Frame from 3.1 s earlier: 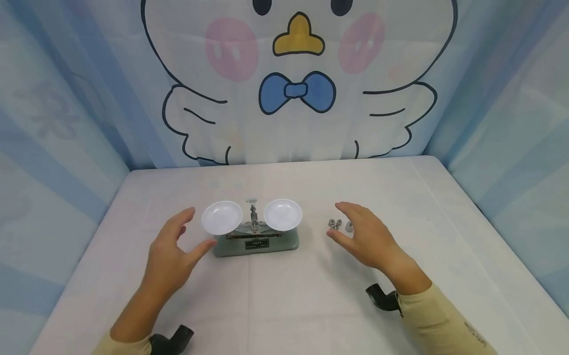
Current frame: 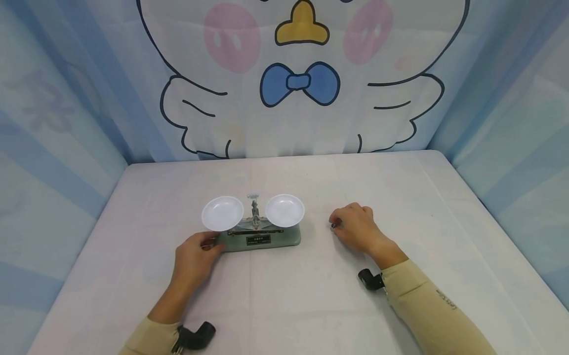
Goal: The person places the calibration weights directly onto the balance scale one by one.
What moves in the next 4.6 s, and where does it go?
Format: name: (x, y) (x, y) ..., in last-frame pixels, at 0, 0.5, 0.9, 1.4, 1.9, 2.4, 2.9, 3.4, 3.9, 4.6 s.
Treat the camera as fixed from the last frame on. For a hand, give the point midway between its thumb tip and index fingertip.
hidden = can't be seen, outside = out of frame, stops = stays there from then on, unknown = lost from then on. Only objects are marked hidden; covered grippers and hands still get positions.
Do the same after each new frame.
small steel calibration weight: (338, 221) (337, 220) (330, 213) (306, 203) (279, 202) stops
right hand: (333, 225) (332, 223) (330, 212) (306, 201) (281, 202) (277, 204) (291, 195) (334, 200) (338, 212) (333, 215)

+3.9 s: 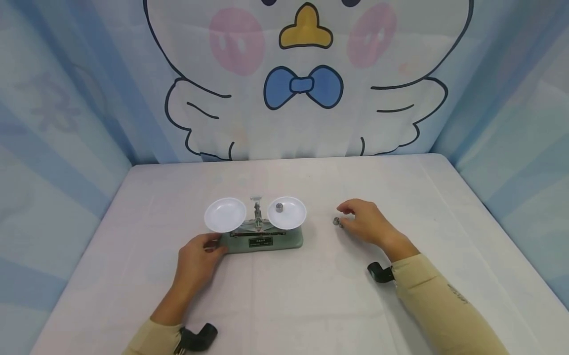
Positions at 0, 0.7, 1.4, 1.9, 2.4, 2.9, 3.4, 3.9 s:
small steel calibration weight: (336, 221) (337, 218) (330, 208) (308, 200) (290, 202) stops
right hand: (340, 214) (335, 217) (329, 208) (310, 199) (291, 202) (288, 204) (287, 205) (295, 198)

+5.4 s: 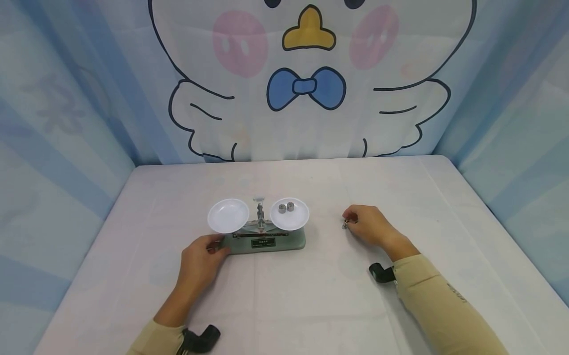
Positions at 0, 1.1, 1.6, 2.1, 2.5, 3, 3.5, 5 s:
small steel calibration weight: (346, 221) (314, 208) (287, 212) (283, 214) stops
tiny steel calibration weight: (344, 227) (344, 227) (344, 227) (344, 227) (344, 227) (344, 227) (344, 227) (316, 218)
right hand: (347, 220) (316, 208) (289, 214) (286, 215) (284, 214) (302, 208) (345, 219) (319, 217)

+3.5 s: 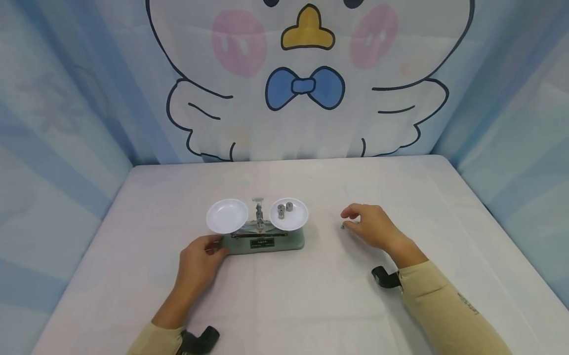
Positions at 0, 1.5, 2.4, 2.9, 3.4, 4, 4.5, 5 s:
tiny steel calibration weight: (343, 227) (315, 218) (285, 218) stops
right hand: (344, 219) (318, 217) (287, 218) (287, 219) (318, 201) (354, 214) (357, 223) (356, 224)

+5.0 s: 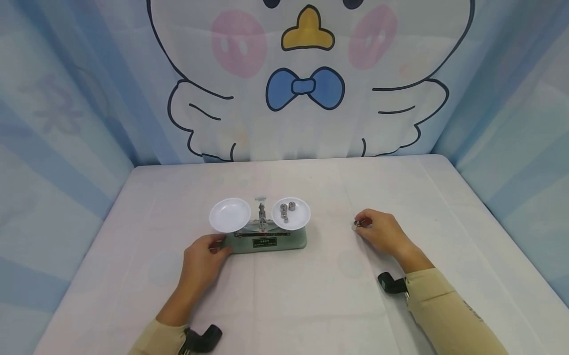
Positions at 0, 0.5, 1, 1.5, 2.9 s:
larger steel calibration weight: (357, 224) (347, 212) (300, 191) (251, 192) hidden
right hand: (358, 223) (348, 212) (300, 192) (252, 193) unknown

